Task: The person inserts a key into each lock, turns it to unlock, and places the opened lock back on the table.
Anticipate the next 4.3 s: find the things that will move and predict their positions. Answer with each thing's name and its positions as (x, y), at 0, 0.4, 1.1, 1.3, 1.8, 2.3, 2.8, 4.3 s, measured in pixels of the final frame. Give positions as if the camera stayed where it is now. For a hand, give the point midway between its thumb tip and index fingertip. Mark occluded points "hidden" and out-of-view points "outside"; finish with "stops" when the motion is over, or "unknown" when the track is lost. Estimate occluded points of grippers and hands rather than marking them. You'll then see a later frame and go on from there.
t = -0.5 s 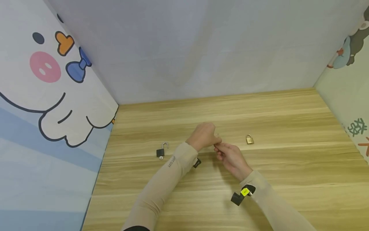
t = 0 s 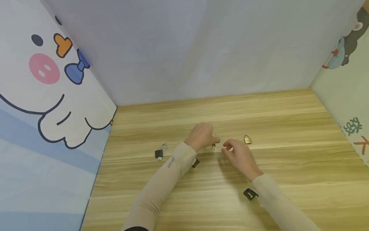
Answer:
left hand: (210, 138) (211, 140) (211, 144) (211, 145) (213, 144) (228, 139) (240, 137) (241, 135)
right hand: (218, 146) (223, 147) (227, 149) (230, 149) (239, 154) (253, 157) (261, 159) (252, 165)

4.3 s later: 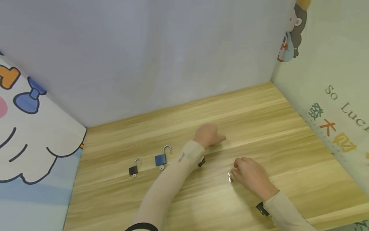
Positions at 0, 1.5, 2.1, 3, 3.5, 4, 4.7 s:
silver key: (230, 178) (231, 175) (227, 173) (215, 148) (213, 146) (212, 145) (210, 146)
left hand: (215, 138) (209, 141) (209, 142) (208, 138) (206, 139) stops
right hand: (229, 167) (226, 178) (222, 171) (212, 147) (211, 145) (209, 143) (205, 145)

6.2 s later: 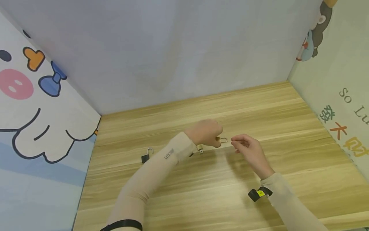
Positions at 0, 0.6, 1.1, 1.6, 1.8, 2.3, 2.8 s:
right hand: (226, 139) (222, 139) (222, 143) (224, 143) (226, 141) (229, 142) (231, 146)

